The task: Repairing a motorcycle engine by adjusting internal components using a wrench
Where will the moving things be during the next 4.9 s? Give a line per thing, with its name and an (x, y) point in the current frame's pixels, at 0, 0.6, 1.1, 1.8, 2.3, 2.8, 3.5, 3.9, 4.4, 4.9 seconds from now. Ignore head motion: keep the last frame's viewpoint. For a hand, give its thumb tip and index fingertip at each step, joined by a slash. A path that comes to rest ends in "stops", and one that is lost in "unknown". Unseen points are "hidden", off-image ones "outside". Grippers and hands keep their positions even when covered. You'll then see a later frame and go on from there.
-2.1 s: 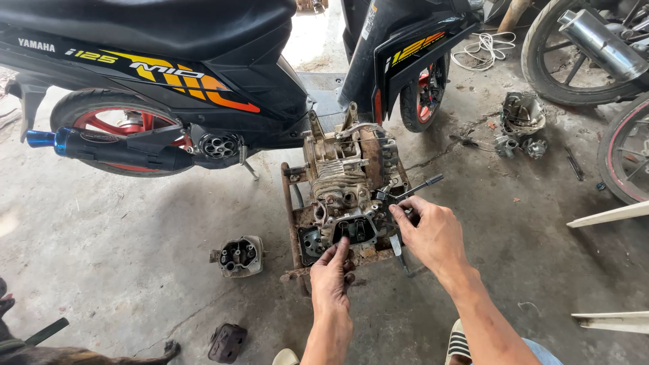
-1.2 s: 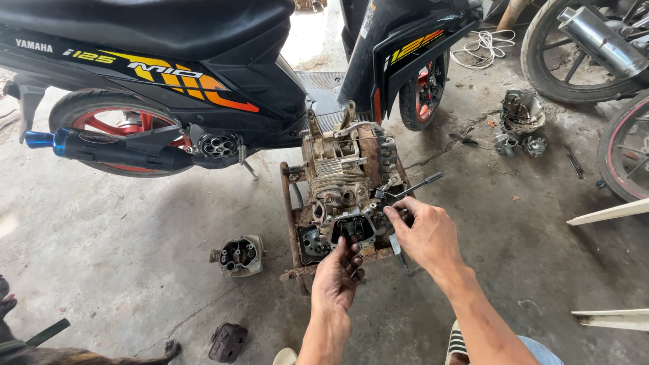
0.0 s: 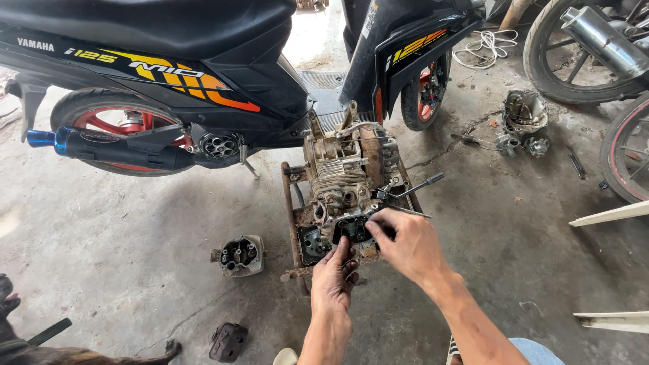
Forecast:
right hand: (372, 229)/(370, 223) (358, 244)/(358, 228) (361, 245)/(354, 229) (361, 244)/(354, 231) (360, 244)/(353, 230) (360, 245)/(353, 232) (359, 244)/(350, 228) stops

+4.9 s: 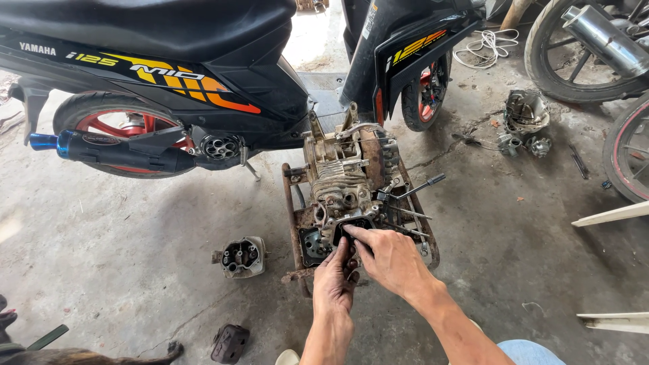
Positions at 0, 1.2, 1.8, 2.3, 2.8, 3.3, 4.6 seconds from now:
left hand: (341, 242)/(349, 247) (340, 240)/(347, 246) (340, 238)/(350, 247) (342, 254)/(346, 248) (345, 249)/(342, 249) (351, 253)/(334, 245) (351, 253)/(345, 249)
right hand: (361, 245)/(350, 228) (359, 245)/(349, 227) (359, 244)/(350, 225) (345, 249)/(357, 242) (338, 242)/(361, 252) (342, 238)/(358, 252) (345, 242)/(357, 240)

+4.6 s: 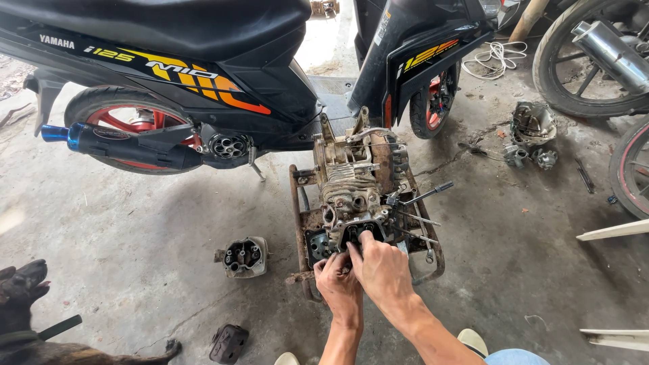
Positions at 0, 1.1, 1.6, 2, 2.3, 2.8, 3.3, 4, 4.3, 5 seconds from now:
left hand: (360, 258)/(354, 254) (358, 255)/(356, 258) (358, 255)/(355, 257) (358, 252)/(342, 244) (355, 252)/(349, 243) (355, 252)/(349, 242) (354, 250)/(351, 239) (357, 253)/(349, 246) (364, 256)/(341, 243) (356, 257)/(353, 247)
right hand: (354, 247)/(366, 245) (354, 248)/(366, 245) (353, 246)/(366, 247) (376, 224)/(387, 228) (401, 215)/(408, 218) (403, 220)/(410, 222) (398, 224)/(406, 228) (395, 226)/(401, 229) (393, 228)/(398, 229) (358, 254)/(366, 246)

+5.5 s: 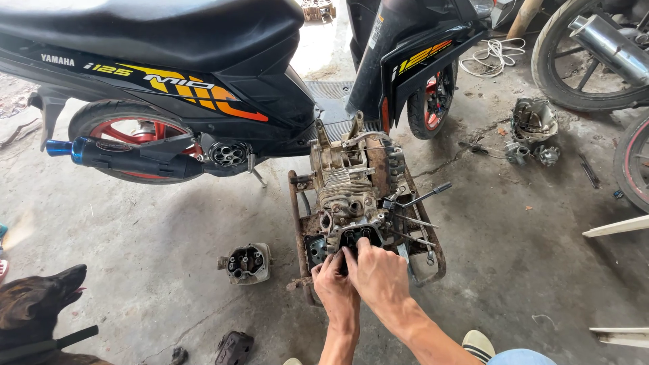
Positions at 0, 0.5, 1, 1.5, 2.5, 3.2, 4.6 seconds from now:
left hand: (353, 257)/(351, 256) (352, 254)/(351, 256) (354, 258)/(324, 241) (339, 258)/(330, 223) (338, 237)/(334, 229) (334, 239)/(336, 216) (336, 239)/(340, 227)
right hand: (349, 250)/(364, 255) (349, 247)/(359, 256) (404, 204)/(412, 198) (414, 191)/(423, 175) (400, 192)/(401, 152) (394, 150)/(407, 164) (406, 153)/(407, 160)

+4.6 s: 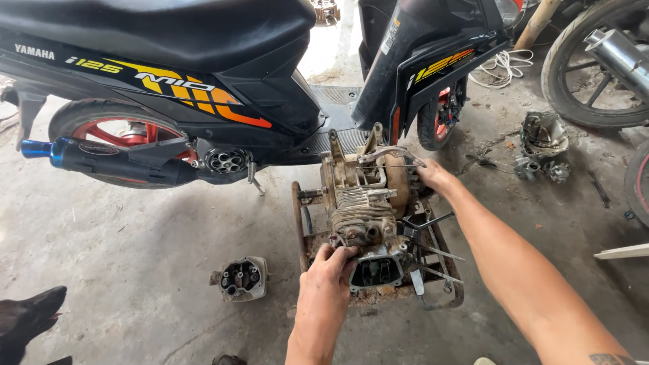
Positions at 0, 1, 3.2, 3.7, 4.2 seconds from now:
right hand: (417, 166)/(418, 173) (417, 167)/(417, 166) (416, 167)/(409, 163) (411, 160)/(412, 172) (417, 162)/(416, 176)

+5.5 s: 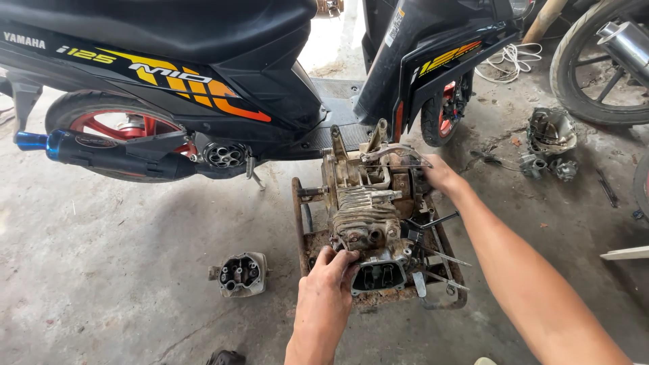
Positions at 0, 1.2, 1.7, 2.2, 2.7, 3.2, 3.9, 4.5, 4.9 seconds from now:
right hand: (419, 158)/(415, 164) (437, 173)/(421, 153) (421, 160)/(418, 173) (416, 163)/(409, 148) (421, 164)/(419, 173) (415, 153)/(413, 169) (420, 163)/(419, 171) (421, 169)/(419, 172) (413, 152)/(410, 162)

